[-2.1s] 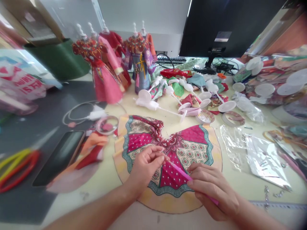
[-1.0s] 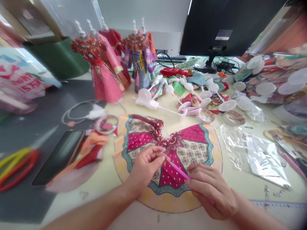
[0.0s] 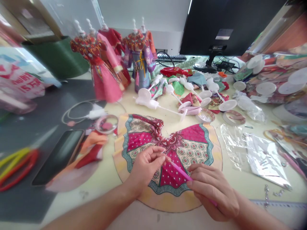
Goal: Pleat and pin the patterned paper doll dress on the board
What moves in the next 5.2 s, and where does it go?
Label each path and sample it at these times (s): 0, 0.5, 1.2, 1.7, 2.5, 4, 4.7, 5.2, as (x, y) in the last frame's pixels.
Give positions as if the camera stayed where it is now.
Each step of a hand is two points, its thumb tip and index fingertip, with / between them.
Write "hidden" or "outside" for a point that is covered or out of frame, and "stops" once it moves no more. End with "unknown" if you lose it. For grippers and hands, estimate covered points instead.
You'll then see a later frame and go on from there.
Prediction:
pink pen-shaped craft tool: (189, 179) (190, 176) (198, 163) (201, 163) (187, 166) stops
left hand: (166, 156)/(165, 151) (166, 156)/(165, 152) (166, 159)/(167, 153) (170, 168)/(177, 157) (169, 166)/(174, 163) (170, 168)/(173, 166) stops
right hand: (199, 190)/(188, 188) (198, 188)/(188, 186) (201, 172)/(195, 168) (203, 171)/(197, 167) (190, 172)/(183, 170) (188, 171)/(182, 171) stops

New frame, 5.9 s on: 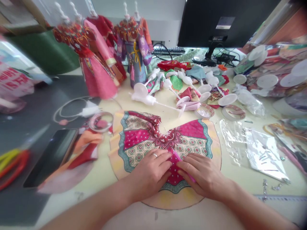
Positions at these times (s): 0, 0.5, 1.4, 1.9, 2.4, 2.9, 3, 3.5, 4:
left hand: (169, 170)/(173, 166) (169, 167)/(172, 162) (170, 163)/(175, 153) (170, 163)/(174, 156) (169, 162)/(172, 159) (169, 162)/(172, 159) (169, 162)/(171, 159) (169, 161)/(171, 159) (164, 156)/(169, 151)

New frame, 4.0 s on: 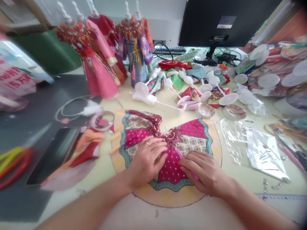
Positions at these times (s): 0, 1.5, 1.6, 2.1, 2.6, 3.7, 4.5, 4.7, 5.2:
pink pen-shaped craft tool: (186, 163) (185, 163) (185, 163) (186, 163) (186, 164) (187, 163) (187, 169) (189, 175) (199, 156)
left hand: (165, 154)/(170, 150) (165, 154)/(171, 151) (166, 155)/(171, 152) (166, 155)/(170, 153) (166, 155)/(170, 153) (166, 160)/(174, 140) (171, 158)/(181, 138) (170, 158)/(182, 137) (163, 151)/(168, 128)
right hand: (186, 166)/(180, 166) (184, 165)/(179, 166) (183, 165)/(179, 166) (184, 165)/(179, 166) (185, 167)/(180, 167) (185, 166)/(181, 167) (187, 167)/(184, 172) (189, 175)/(186, 181) (197, 159)/(190, 157)

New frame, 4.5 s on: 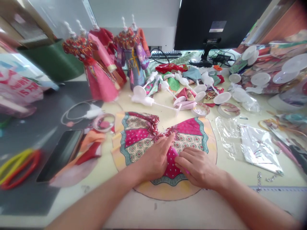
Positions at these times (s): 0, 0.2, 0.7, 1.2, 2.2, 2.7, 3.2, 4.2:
pink pen-shaped craft tool: (182, 164) (184, 169) (192, 151) (198, 135) (196, 137) (196, 138) (187, 141) (193, 146)
patterned doll dress with yellow rim: (168, 154) (168, 154) (168, 154) (168, 154) (166, 153) (162, 150) (160, 147) (160, 147)
left hand: (168, 154)/(176, 135) (167, 155)/(176, 134) (160, 148)/(163, 127) (163, 169)/(166, 144) (137, 171)/(144, 153) (127, 153)/(136, 139) (123, 134)/(131, 116) (150, 140)/(149, 132)
right hand: (182, 162)/(180, 167) (184, 169)/(182, 174) (190, 153)/(184, 152) (195, 139)/(189, 135) (193, 141)/(188, 136) (193, 141)/(187, 137) (185, 145)/(179, 141) (188, 146)/(181, 141)

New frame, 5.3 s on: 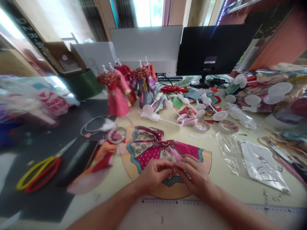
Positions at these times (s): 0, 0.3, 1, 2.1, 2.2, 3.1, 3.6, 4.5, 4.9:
left hand: (176, 172)/(179, 171) (178, 173)/(180, 167) (176, 171)/(178, 166) (173, 170)/(175, 174) (173, 170)/(175, 173) (166, 160)/(168, 161) (172, 165)/(169, 160) (170, 162)/(166, 155) (167, 159)/(163, 152)
right hand: (179, 169)/(174, 166) (181, 169)/(176, 167) (179, 170)/(177, 173) (178, 170)/(175, 170) (177, 170)/(174, 169) (178, 172)/(176, 174) (178, 171)/(170, 165) (178, 171)/(169, 164) (181, 171)/(175, 162)

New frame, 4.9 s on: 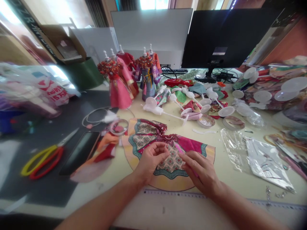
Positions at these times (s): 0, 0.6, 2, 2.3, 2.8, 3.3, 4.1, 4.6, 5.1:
pink pen-shaped craft tool: (187, 159) (188, 170) (188, 170) (188, 169) (178, 179) (175, 178) (176, 178) (176, 179) (181, 177)
left hand: (170, 153)/(166, 146) (169, 151)/(164, 144) (169, 152)/(165, 146) (165, 150)/(163, 144) (156, 155)/(164, 152) (156, 157)/(163, 157) (161, 157)/(168, 151) (161, 158)/(168, 152) (163, 153)/(167, 149)
right hand: (185, 165)/(179, 156) (187, 175)/(180, 169) (187, 174)/(181, 168) (188, 174)/(182, 168) (177, 181)/(172, 179) (176, 179)/(170, 179) (176, 180)/(170, 180) (177, 180)/(171, 180) (181, 179)/(175, 177)

